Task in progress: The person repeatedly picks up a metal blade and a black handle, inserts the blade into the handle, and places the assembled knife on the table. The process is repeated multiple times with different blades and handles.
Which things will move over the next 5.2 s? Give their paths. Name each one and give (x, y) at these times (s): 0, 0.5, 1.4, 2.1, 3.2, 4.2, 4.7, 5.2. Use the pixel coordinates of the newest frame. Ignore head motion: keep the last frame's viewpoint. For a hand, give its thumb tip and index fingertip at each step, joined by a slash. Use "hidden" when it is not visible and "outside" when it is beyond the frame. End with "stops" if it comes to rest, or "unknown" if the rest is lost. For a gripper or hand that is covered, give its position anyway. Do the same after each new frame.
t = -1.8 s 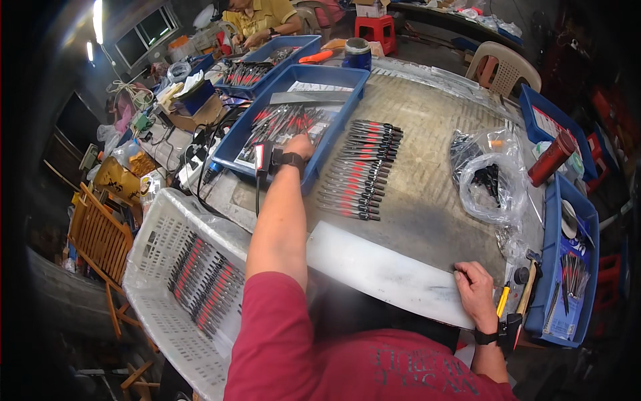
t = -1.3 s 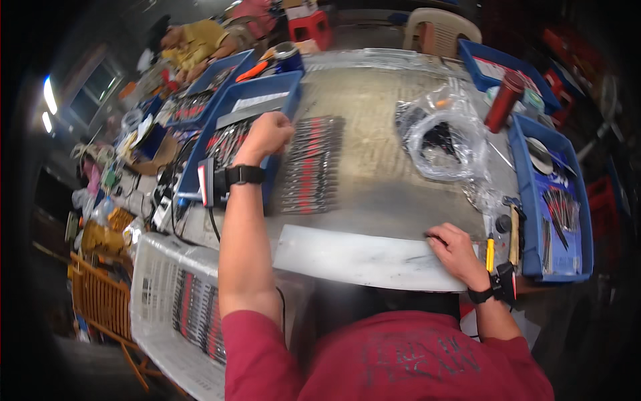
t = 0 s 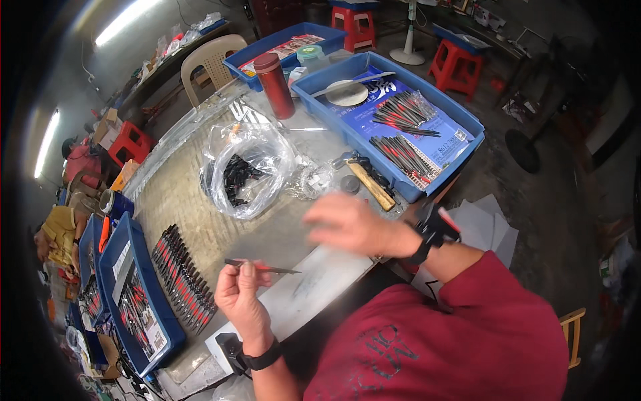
red and black metal blade piece: (262, 268) (298, 272) (286, 276) (289, 283) (294, 286) (299, 285) (296, 278) (282, 272)
red and black metal blade piece: hidden hidden hidden (298, 278) (297, 283) (303, 283) (299, 276) (286, 272)
left hand: (245, 264)/(249, 264) (290, 268)/(288, 260) (279, 267)/(280, 264) (277, 276)/(283, 273) (282, 277)/(289, 279) (306, 289)/(305, 291) (304, 280)/(299, 275) (287, 277)/(279, 275)
right hand: (314, 233)/(313, 220) (413, 148)/(423, 145) (412, 129)/(419, 130) (298, 279)/(296, 272) (297, 284)/(294, 284) (298, 281)/(300, 274) (294, 268)/(298, 265) (277, 256)/(288, 255)

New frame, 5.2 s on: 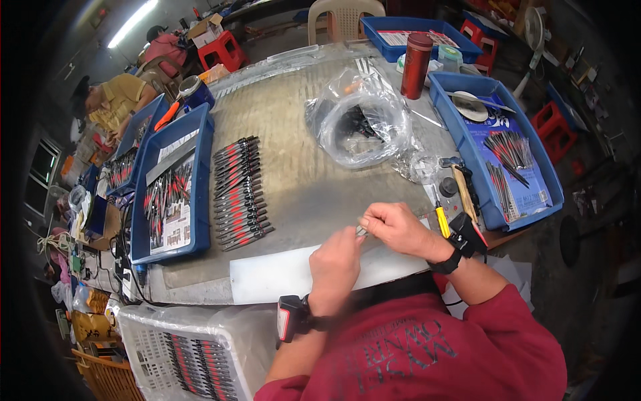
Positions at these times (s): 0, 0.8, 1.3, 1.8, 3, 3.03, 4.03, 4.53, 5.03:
small black handle cap: hidden hidden hidden (374, 188) (378, 243) (378, 244) (379, 254) stops
left hand: (360, 238)/(355, 233) (357, 246)/(352, 238) (355, 245)/(351, 237) (357, 245)/(350, 239) (367, 258)/(357, 256) (367, 258)/(357, 256) (373, 264)/(366, 258) stops
right hand: (364, 215)/(371, 219) (343, 148)/(349, 147) (363, 135)/(360, 131) (388, 188)/(380, 182) (391, 241)/(384, 236) (391, 241)/(384, 237) (388, 255)/(386, 246) stops

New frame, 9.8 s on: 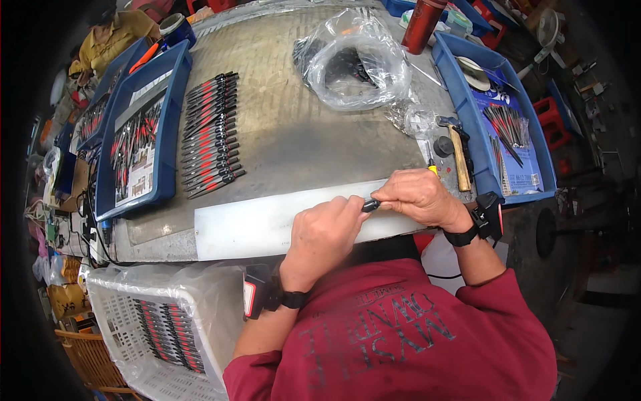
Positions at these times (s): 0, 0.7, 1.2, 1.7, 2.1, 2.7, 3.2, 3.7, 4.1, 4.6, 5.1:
small black handle cap: (371, 206) (371, 205) (372, 203) (372, 203) (363, 192) stops
left hand: (362, 216)/(355, 211) (364, 214)/(355, 211) (366, 214)/(356, 212) (365, 213)/(354, 212) (355, 204)/(349, 198) (353, 205)/(346, 198) (354, 204)/(347, 199) (357, 205)/(349, 200) (358, 205)/(350, 201) (358, 206)/(350, 204) (353, 204)/(347, 200)
right hand: (381, 206)/(377, 197) (381, 206)/(377, 194) (381, 205)/(379, 196) (381, 204)/(378, 191) (402, 163)/(399, 152) (421, 127)/(422, 125) (425, 124)/(426, 126) (377, 184)/(379, 183) (374, 186)/(378, 187) (369, 190)/(374, 188) (418, 131)/(419, 127)

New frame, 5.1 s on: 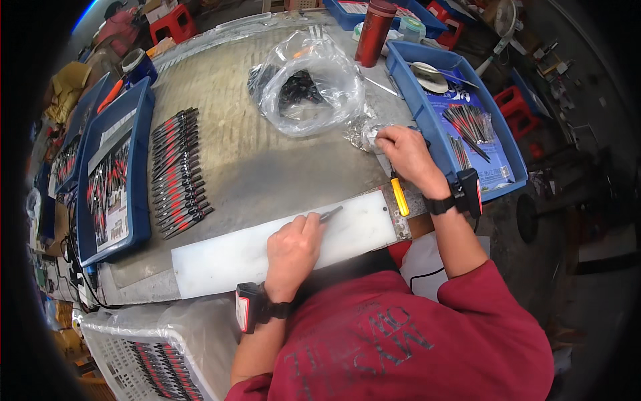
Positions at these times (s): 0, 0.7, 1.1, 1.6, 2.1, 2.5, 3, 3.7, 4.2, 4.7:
small black handle cap: (329, 216) (330, 215) (331, 215) (329, 216) (328, 217) (327, 216) (326, 216) (329, 217) (338, 231) (336, 232)
right hand: (377, 145)/(377, 141) (384, 139)/(383, 140) (368, 163)/(371, 163) (340, 213)/(345, 212) (336, 215)/(341, 210) (334, 213)/(337, 204) (331, 210)/(331, 206) (334, 216)/(331, 210) (343, 235)/(338, 228) (338, 240)/(335, 232)

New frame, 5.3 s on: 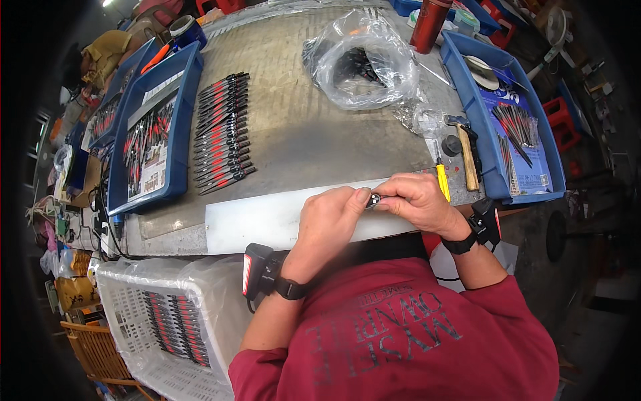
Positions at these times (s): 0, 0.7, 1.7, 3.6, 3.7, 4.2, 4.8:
left hand: (366, 191)/(356, 204) (370, 196)/(359, 185) (229, 123)/(226, 121) (184, 155)/(182, 157) (186, 156)/(184, 157) (185, 158)/(184, 163) (157, 130)/(152, 132)
right hand: (378, 206)/(377, 195) (381, 193)/(376, 181) (383, 196)/(379, 186) (391, 186)/(388, 182) stops

